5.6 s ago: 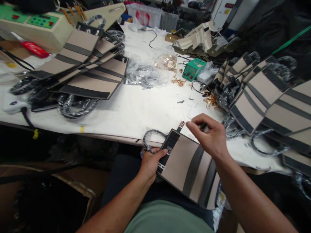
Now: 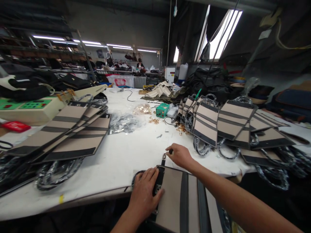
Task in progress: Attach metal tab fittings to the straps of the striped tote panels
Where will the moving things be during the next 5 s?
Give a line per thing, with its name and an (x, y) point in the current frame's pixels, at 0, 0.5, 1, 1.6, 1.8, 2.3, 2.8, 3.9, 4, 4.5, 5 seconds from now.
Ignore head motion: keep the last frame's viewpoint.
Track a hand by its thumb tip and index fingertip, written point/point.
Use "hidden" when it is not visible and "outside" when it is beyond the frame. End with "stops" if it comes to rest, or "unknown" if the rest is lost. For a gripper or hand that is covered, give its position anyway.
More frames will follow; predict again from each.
striped tote panel with metal fittings: (184, 202) (182, 196) (184, 202) (186, 208) (187, 209) (187, 210) (186, 209) (184, 207) (185, 208) (183, 207) (181, 204)
gray hand tool with black tip: (172, 151) (164, 134) (167, 148) (166, 164) (166, 165) (168, 165) (171, 165) (166, 164) (166, 165) (171, 163) (169, 157)
small narrow metal plate: (159, 136) (159, 137) (161, 155) (160, 170) (160, 171) (162, 173) (162, 171) hidden hidden (163, 170) (163, 171)
left hand: (158, 189)/(160, 171) (157, 187)/(159, 171) (160, 186)/(160, 170) (160, 183)/(160, 170) (160, 183)/(161, 170) (160, 175)/(163, 172) (161, 173)/(161, 172) (160, 168)/(157, 170) (161, 169)/(156, 174) (161, 167)/(158, 169) (161, 166)/(157, 170)
right hand: (168, 153)/(166, 151) (162, 138)/(161, 137) (164, 154)/(162, 155) (163, 172)/(161, 172) (163, 172)/(162, 171) (165, 171)/(163, 171) (166, 168)/(166, 169) (163, 158)/(166, 168) (163, 159)/(165, 169) (169, 155)/(169, 163) (165, 148)/(168, 159)

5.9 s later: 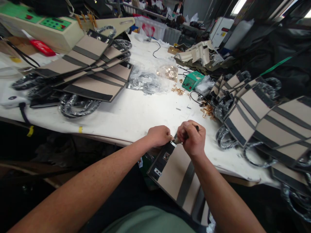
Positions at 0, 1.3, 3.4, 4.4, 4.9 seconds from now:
striped tote panel with metal fittings: (184, 180) (182, 180) (165, 124) (67, 51) (67, 44)
gray hand tool with black tip: (186, 135) (192, 135) hidden (192, 130) (192, 130)
stack of striped tote panels: (85, 71) (85, 71) (85, 71) (89, 74) (93, 64)
small narrow metal plate: (173, 144) (173, 143) (168, 52) hidden hidden
left hand: (172, 138)/(168, 140) (172, 136)/(167, 140) (67, 145)/(67, 138) unknown
right hand: (182, 123)/(183, 136) (185, 126)/(186, 138) (183, 96)/(183, 88) (104, 89)/(110, 83) unknown

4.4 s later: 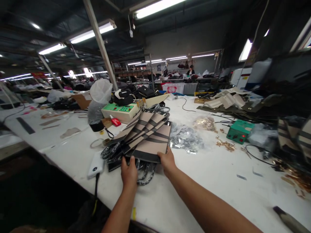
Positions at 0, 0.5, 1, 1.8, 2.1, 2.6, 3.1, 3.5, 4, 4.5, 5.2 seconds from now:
striped tote panel with metal fittings: (138, 128) (137, 122) hidden hidden hidden hidden hidden hidden hidden hidden hidden
stack of striped tote panels: (145, 137) (146, 127) (149, 124) stops
striped tote panel with loop handles: hidden hidden hidden hidden hidden hidden outside (161, 207) (154, 207) stops

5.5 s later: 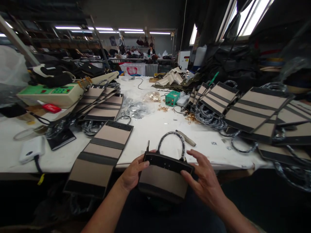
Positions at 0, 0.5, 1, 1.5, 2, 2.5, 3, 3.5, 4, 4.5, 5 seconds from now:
striped tote panel with loop handle and strap: (164, 178) (163, 178) (164, 181) (164, 178) (164, 179) (165, 178) (165, 178) (165, 161) (167, 168) (164, 180) (165, 179)
small narrow metal plate: hidden hidden hidden hidden hidden hidden (165, 123) (165, 125) (156, 143) (155, 153) (156, 153)
left hand: (150, 162)/(155, 152) (162, 152)/(159, 156) (162, 152)/(159, 153) (158, 165)/(160, 156) (162, 167)/(160, 156) (161, 167)/(160, 156) (161, 167)/(160, 155) (161, 163)/(162, 159) (163, 170)/(161, 157) (161, 168)/(159, 155) (161, 165)/(159, 154)
right hand: (183, 172)/(183, 170) (179, 179)/(184, 195) (167, 155)/(163, 154) (165, 152)/(162, 153) (166, 157)/(162, 152) (166, 156)/(160, 152) (169, 145)/(165, 142) (165, 125)/(165, 127) (159, 142)/(160, 144) (160, 155)/(160, 157) (161, 154)/(160, 156)

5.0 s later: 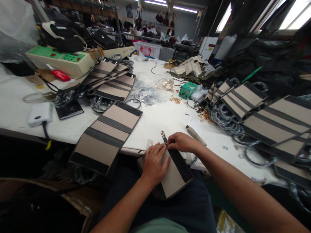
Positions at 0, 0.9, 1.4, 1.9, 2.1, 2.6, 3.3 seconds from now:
small square metal plate: (225, 148) (225, 148) (225, 148) (225, 148) (225, 148) (226, 146) (198, 151)
left hand: (167, 157)/(168, 146) (167, 149)/(169, 147) stops
right hand: (170, 147)/(168, 148) (174, 145)/(170, 143) (175, 147)/(171, 143) (178, 145)/(173, 142) (198, 143)/(195, 141) (227, 146)/(225, 146) (200, 153)/(199, 152)

